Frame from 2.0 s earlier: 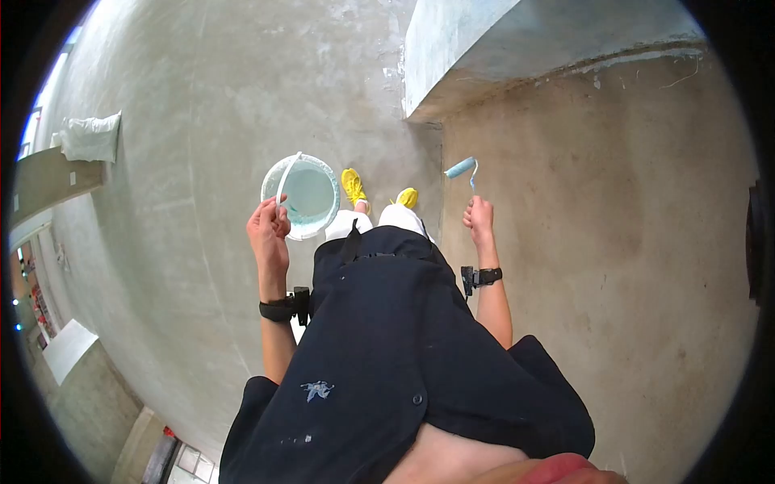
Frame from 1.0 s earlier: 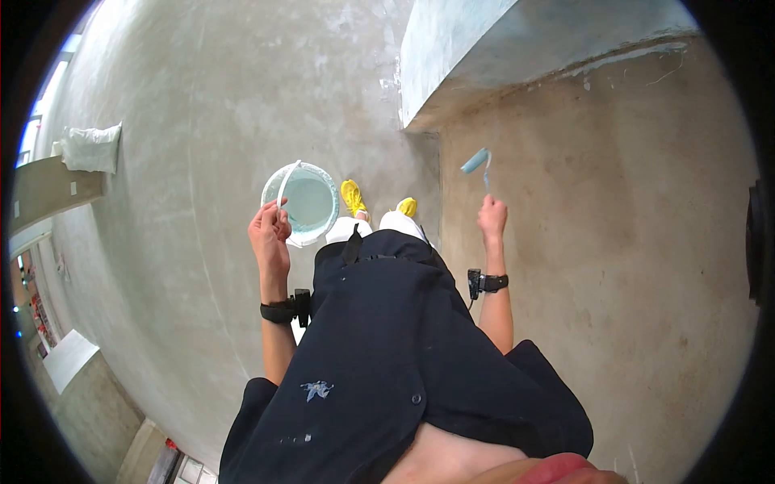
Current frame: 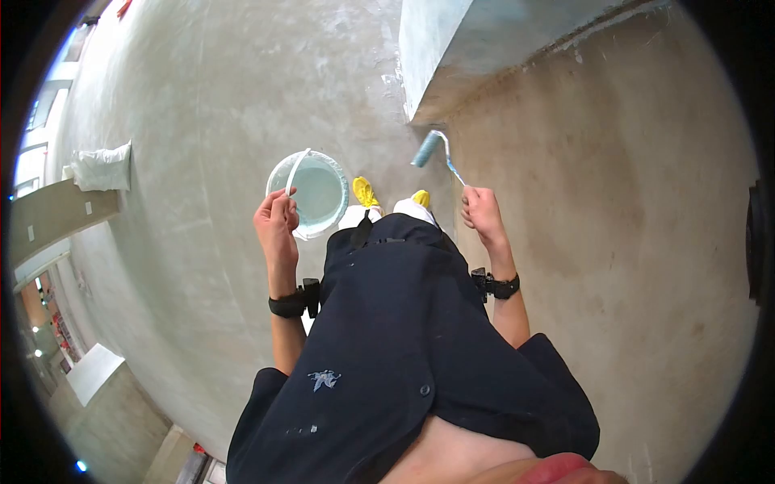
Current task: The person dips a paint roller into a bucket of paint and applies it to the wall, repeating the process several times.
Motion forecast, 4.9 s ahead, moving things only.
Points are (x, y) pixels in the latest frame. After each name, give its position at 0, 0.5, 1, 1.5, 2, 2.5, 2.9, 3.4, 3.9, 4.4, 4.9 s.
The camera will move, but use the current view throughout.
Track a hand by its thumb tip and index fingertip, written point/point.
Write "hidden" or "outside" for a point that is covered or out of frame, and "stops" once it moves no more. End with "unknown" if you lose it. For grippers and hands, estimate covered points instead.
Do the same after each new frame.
white paint bucket: (309, 192) (342, 177) (356, 183) (375, 171) (391, 187) (393, 180) (394, 175) (379, 196) (380, 206) (379, 207) (376, 214)
small paint roller: (426, 149) (396, 146) (432, 152) (391, 169) (382, 185) (388, 181) (389, 177) (375, 187) (382, 194) stops
left hand: (285, 196)/(292, 189) (301, 183)/(311, 178) (312, 190)/(320, 184) (331, 184)/(338, 179) (368, 202)/(370, 204) (373, 199)/(376, 201) (368, 190)/(374, 191) (361, 199)/(373, 197) (370, 207)/(381, 202) (355, 198)/(369, 191) (346, 208)/(361, 199)
right hand: (467, 188)/(471, 205) (456, 205)/(463, 227) (469, 228)/(467, 240) (435, 228)/(438, 246) (411, 221)/(417, 236) (416, 218)/(422, 232) (418, 210)/(424, 225) (421, 218)/(432, 232) (418, 207)/(425, 227) (421, 229)/(436, 248) (448, 252)/(462, 272)

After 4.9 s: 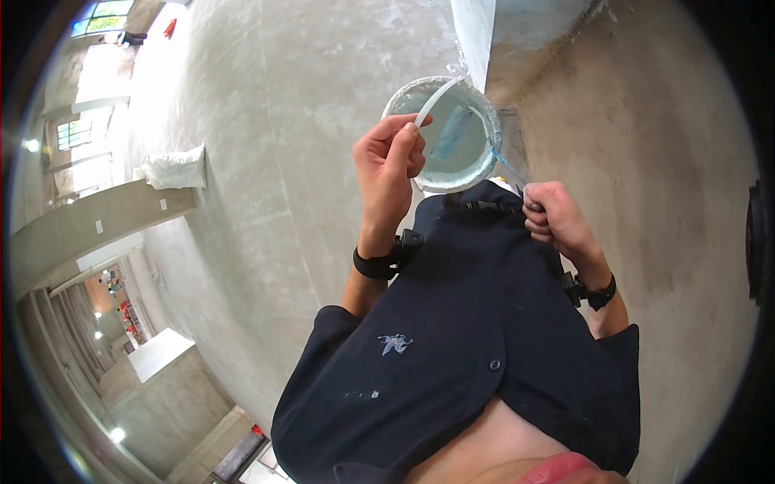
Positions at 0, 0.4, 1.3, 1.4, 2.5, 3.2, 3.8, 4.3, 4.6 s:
white paint bucket: (444, 134) (451, 135) (447, 131) (444, 133) (456, 131) (456, 139) (448, 122) (414, 104) (413, 112)
small paint roller: (452, 133) (462, 138) (430, 107) (425, 106) (446, 127) (462, 121) (449, 112) (398, 99) (416, 119)
left hand: (413, 127)/(428, 121) (424, 123)/(438, 118) (425, 123)/(439, 120) (423, 123)/(437, 120) (414, 119)/(427, 112) (442, 112)/(456, 113) (436, 95)/(448, 95) (375, 80)/(389, 80) (371, 79)/(388, 80)
right hand: (528, 188)/(545, 211) (509, 166)/(515, 189) (481, 125)/(487, 145) (476, 127)/(483, 145) (521, 135)/(523, 165) (470, 112)/(478, 134) (475, 104)/(484, 128) (497, 103)/(507, 138) (512, 139)/(522, 164)

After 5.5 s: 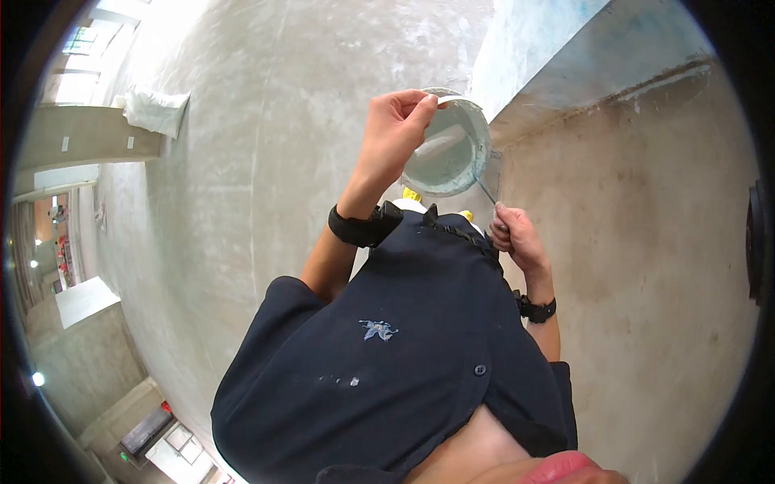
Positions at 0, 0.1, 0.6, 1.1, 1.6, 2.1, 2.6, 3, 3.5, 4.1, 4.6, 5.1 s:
white paint bucket: (443, 144) (445, 145) (455, 139) (467, 134) (474, 132) (477, 137) (475, 140) (474, 140) (473, 141) (474, 139) (486, 133) (482, 141)
small paint roller: (440, 143) (442, 142) (455, 128) (468, 126) (483, 127) (487, 122) (493, 117) (525, 107) (528, 105) (523, 104) (492, 114) (485, 137)
left hand: (437, 98)/(447, 108) (439, 98)/(449, 108) (440, 98)/(451, 112) (454, 91)/(465, 104) (462, 91)/(475, 105) (463, 90)/(477, 102) (461, 89)/(476, 99) unknown
right hand: (500, 203)/(507, 229) (502, 202)/(508, 228) (509, 202)/(509, 228) (513, 209)/(519, 224) (518, 214)/(524, 227) (521, 210)/(526, 223) (528, 210)/(532, 228) (551, 218)/(551, 235) (557, 224)/(554, 240) (553, 222)/(552, 240) (525, 212)/(528, 226) (523, 217)/(523, 235)

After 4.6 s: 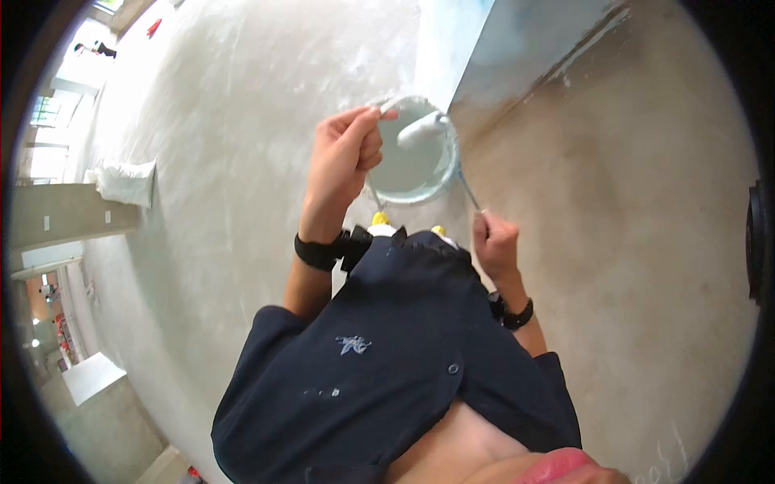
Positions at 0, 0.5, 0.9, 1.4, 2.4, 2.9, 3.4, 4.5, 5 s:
white paint bucket: (409, 151) (410, 160) (398, 150) (365, 157) (318, 211) (273, 209) (360, 216) (384, 158) (333, 223)
small paint roller: (423, 129) (420, 153) (492, 102) (513, 90) (515, 83) (473, 120) (507, 87) (538, 61) (556, 62)
left hand: (375, 112)/(394, 116) (380, 117)/(397, 121) (375, 117)/(387, 121) (335, 139)/(346, 139) (296, 194)/(301, 200) (216, 233)/(216, 134) (268, 111)/(333, 111) (356, 181)/(323, 117) (316, 210)/(316, 212)
right hand: (476, 215)/(483, 228) (475, 221)/(481, 237) (528, 184)/(526, 212) (541, 140)/(546, 159) (547, 134)/(551, 150) (501, 141)/(508, 151) (541, 137)/(548, 152) (565, 134)/(560, 152) (567, 131)/(558, 150)

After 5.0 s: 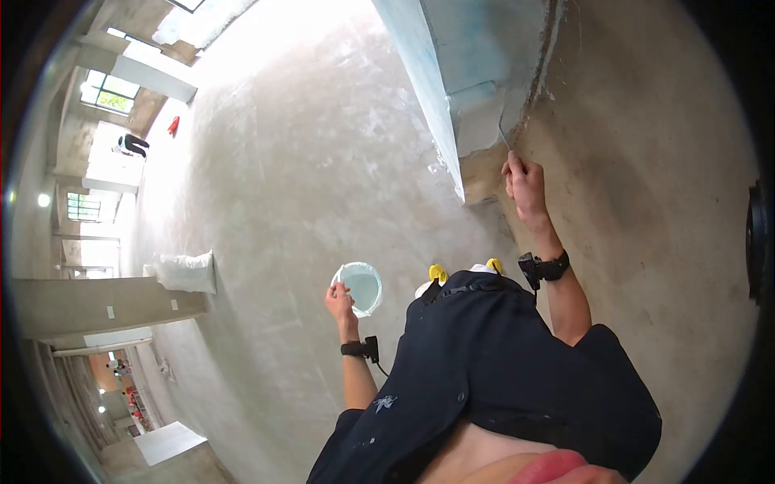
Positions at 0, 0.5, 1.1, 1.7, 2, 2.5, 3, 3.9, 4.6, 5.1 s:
white paint bucket: (357, 289) (381, 324) (373, 327) (381, 335) (377, 338) (380, 335) (378, 337) (382, 337) (380, 341) (380, 335)
small paint roller: (475, 94) (480, 145) (462, 94) (475, 151) (472, 145) (495, 96) (502, 134) (483, 107) (486, 143) (471, 122)
left hand: (341, 282)/(342, 283) (353, 320)/(359, 321) (352, 330)/(359, 331) (358, 340)/(365, 339) (350, 340)/(359, 340) (357, 339)/(364, 337) stops
right hand: (511, 154)/(509, 177) (503, 173)/(501, 188) (507, 149)/(502, 169) (494, 171)/(493, 177) (505, 170)/(506, 180) (544, 130)/(543, 147) (523, 152)/(522, 161) (521, 130)/(522, 144) (505, 151)/(506, 152) (507, 143)/(513, 152)

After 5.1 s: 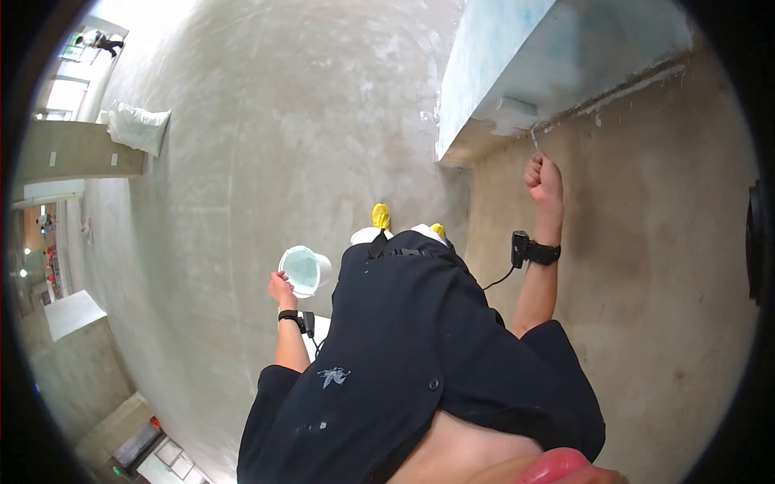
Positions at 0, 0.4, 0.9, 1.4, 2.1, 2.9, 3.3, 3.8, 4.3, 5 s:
small paint roller: (517, 106) (477, 133) (479, 106) (448, 118) (493, 99) (493, 120) (520, 96) (514, 114) (525, 109) (516, 107)
left hand: (276, 272)/(283, 271) (273, 275)/(280, 273) (276, 286)/(283, 284) (276, 288)/(285, 284) (279, 283)/(288, 282) (281, 280)/(292, 280) (282, 273)/(292, 274) stops
right hand: (539, 150)/(542, 163) (489, 150)/(496, 153) (494, 142)/(498, 147) (462, 133)/(469, 136) (513, 137)/(515, 147) (507, 146)/(509, 150) (540, 135)/(538, 148) (517, 137)/(510, 145) (512, 149)/(509, 158) (501, 143)/(493, 157)

